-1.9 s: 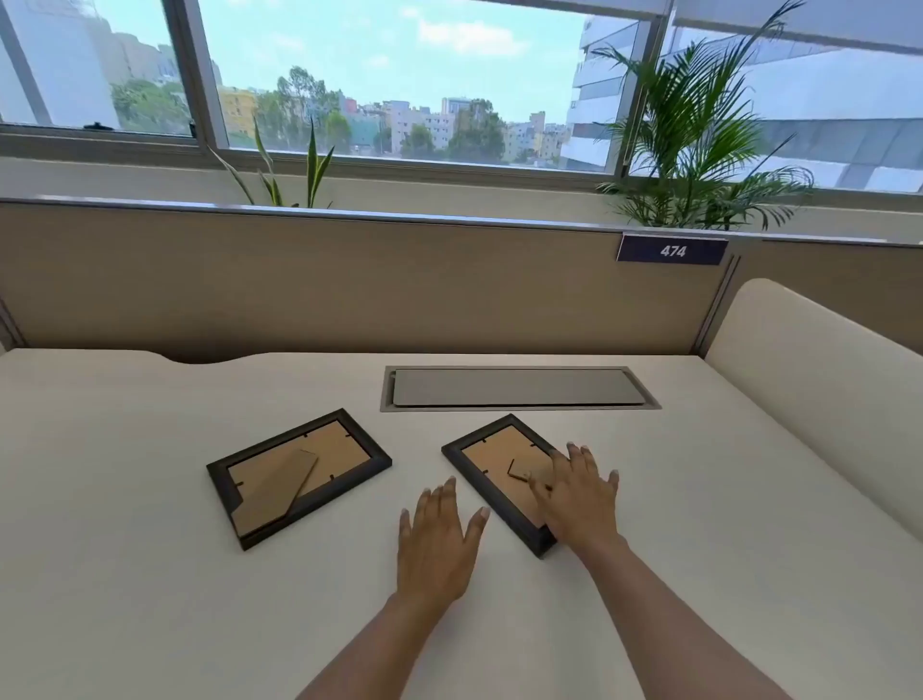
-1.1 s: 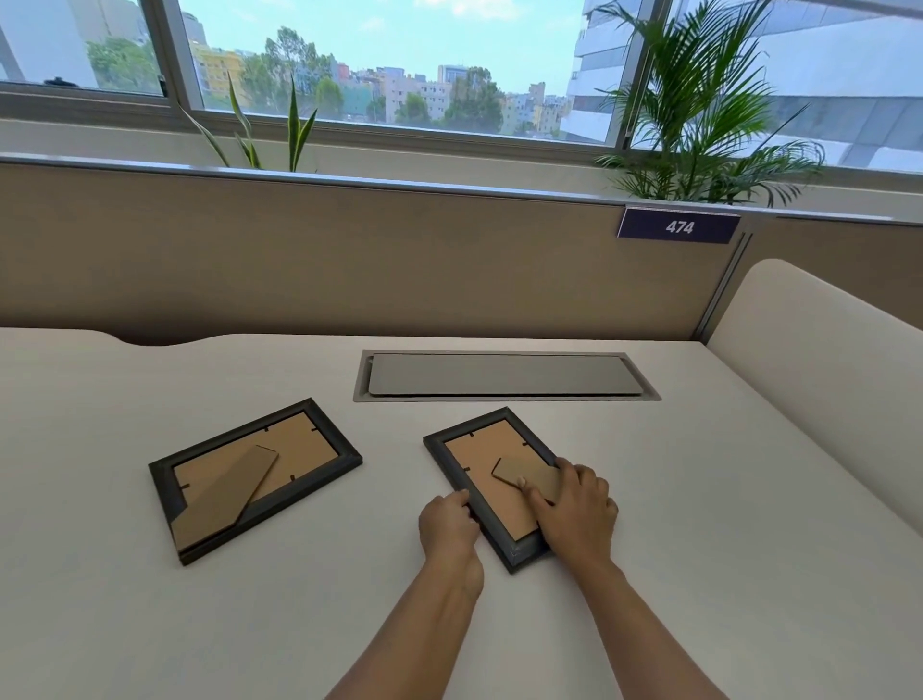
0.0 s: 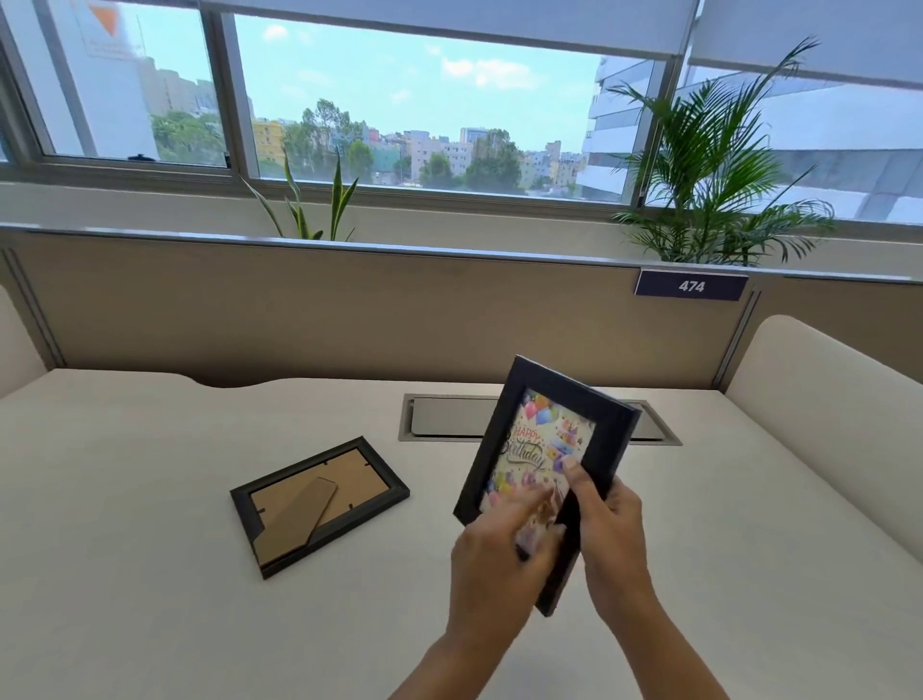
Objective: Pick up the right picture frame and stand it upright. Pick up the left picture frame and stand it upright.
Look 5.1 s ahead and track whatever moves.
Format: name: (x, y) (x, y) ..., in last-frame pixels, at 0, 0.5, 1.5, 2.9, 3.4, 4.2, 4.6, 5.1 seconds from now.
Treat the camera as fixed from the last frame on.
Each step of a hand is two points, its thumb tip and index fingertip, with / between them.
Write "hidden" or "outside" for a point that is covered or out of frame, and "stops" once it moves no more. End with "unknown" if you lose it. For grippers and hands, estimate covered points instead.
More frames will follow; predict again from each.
black picture frame with birthday card: (544, 473) (500, 538) (436, 508) (478, 523) (497, 522) stops
left hand: (557, 520)/(541, 468) (448, 484)/(441, 477) (411, 473)/(446, 480) (446, 482)/(457, 478) (456, 487)/(453, 474) (355, 528)/(347, 504) (279, 543)/(265, 513) (258, 495)/(241, 469)
right hand: (564, 461)/(557, 452) (536, 497)/(521, 501) (441, 533)/(423, 491) (480, 531)/(467, 492) (498, 521)/(491, 507) (597, 405)/(579, 405) (357, 479)/(357, 465) (325, 525)/(358, 497)

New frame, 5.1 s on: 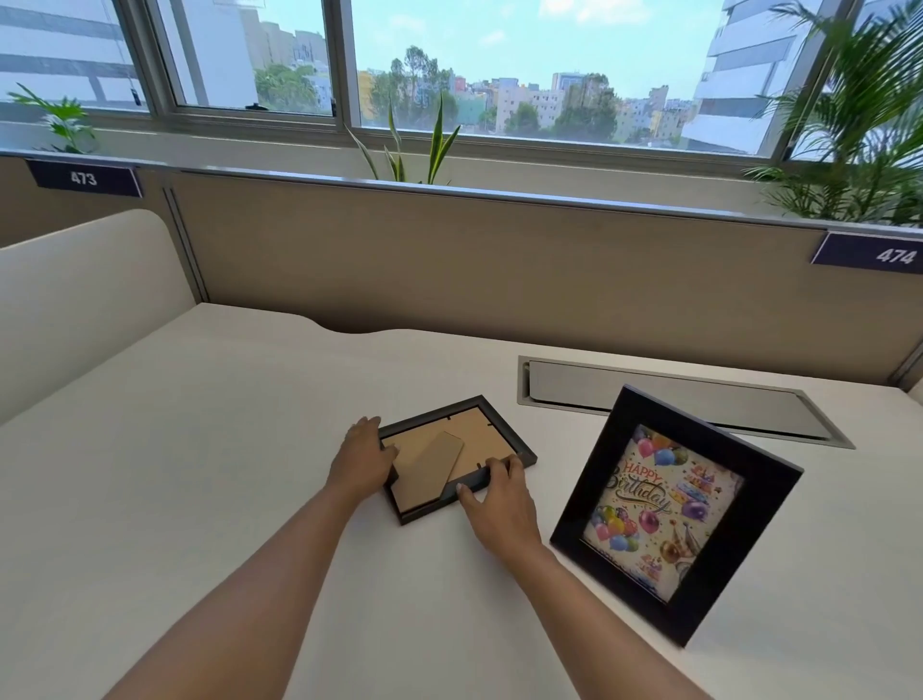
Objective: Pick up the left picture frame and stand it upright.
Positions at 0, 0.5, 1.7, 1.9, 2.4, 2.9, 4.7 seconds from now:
brown picture frame with donut print: (450, 456) (443, 450) (447, 488) (451, 478) (458, 422) (444, 478) (373, 494)
left hand: (392, 441)/(374, 414) (403, 435)/(372, 424) (414, 458)/(403, 457) (430, 443)/(417, 435) (478, 418)/(459, 378) (378, 422)/(359, 410) (369, 409)/(402, 405)
right hand: (458, 480)/(485, 457) (455, 469)/(478, 446) (447, 464)/(481, 444) (454, 451)/(474, 441) (446, 372)/(435, 394) (492, 416)/(472, 421) (433, 530)/(427, 461)

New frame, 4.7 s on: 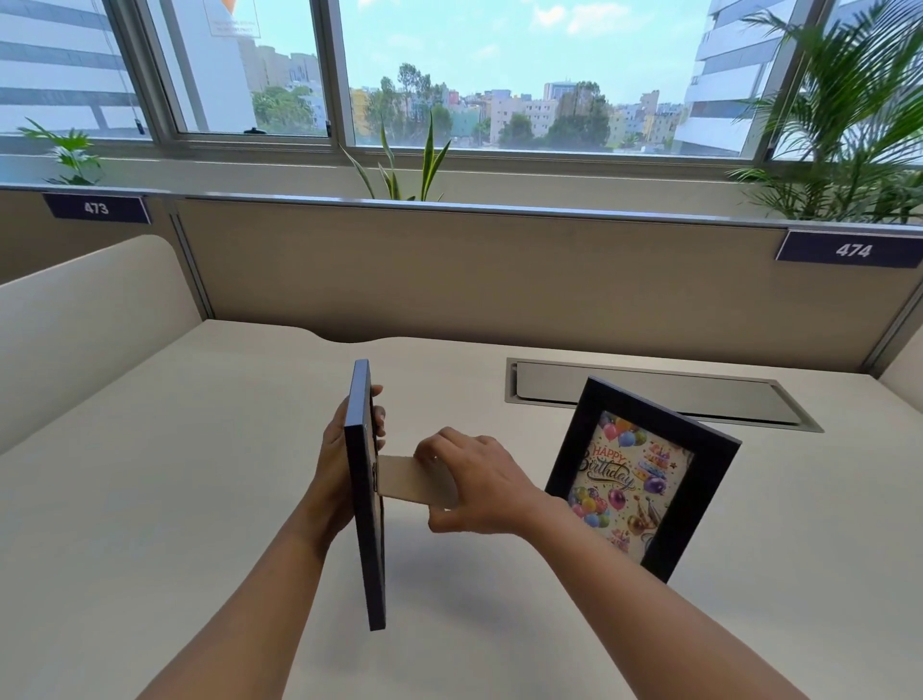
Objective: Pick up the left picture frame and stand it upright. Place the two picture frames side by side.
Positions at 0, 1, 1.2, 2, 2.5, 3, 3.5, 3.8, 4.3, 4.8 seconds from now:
black picture frame with birthday card: (632, 485) (632, 485) (632, 485) (632, 485) (632, 485) (619, 485) (618, 486) (613, 474) (432, 387) (306, 348)
brown picture frame with donut print: (366, 483) (422, 458) (431, 454) (436, 464) (441, 471) (452, 479) (455, 480) (418, 475) (220, 416) (145, 366)
left hand: (361, 407)/(390, 402) (377, 393)/(386, 386) (382, 393)/(382, 385) (392, 422)/(382, 418) (407, 472)/(390, 459) (427, 520)/(410, 495) (421, 526)/(419, 506) (386, 523)/(383, 500) (187, 466)/(187, 450) (107, 400)/(112, 387)
right hand: (422, 514)/(415, 453) (456, 513)/(456, 490) (475, 502)/(472, 481) (486, 507)/(487, 485) (631, 490)/(677, 501) (635, 542)/(663, 519) (638, 549)/(649, 525) (630, 533)/(643, 508) (445, 433)/(455, 412) (312, 374)/(326, 360)

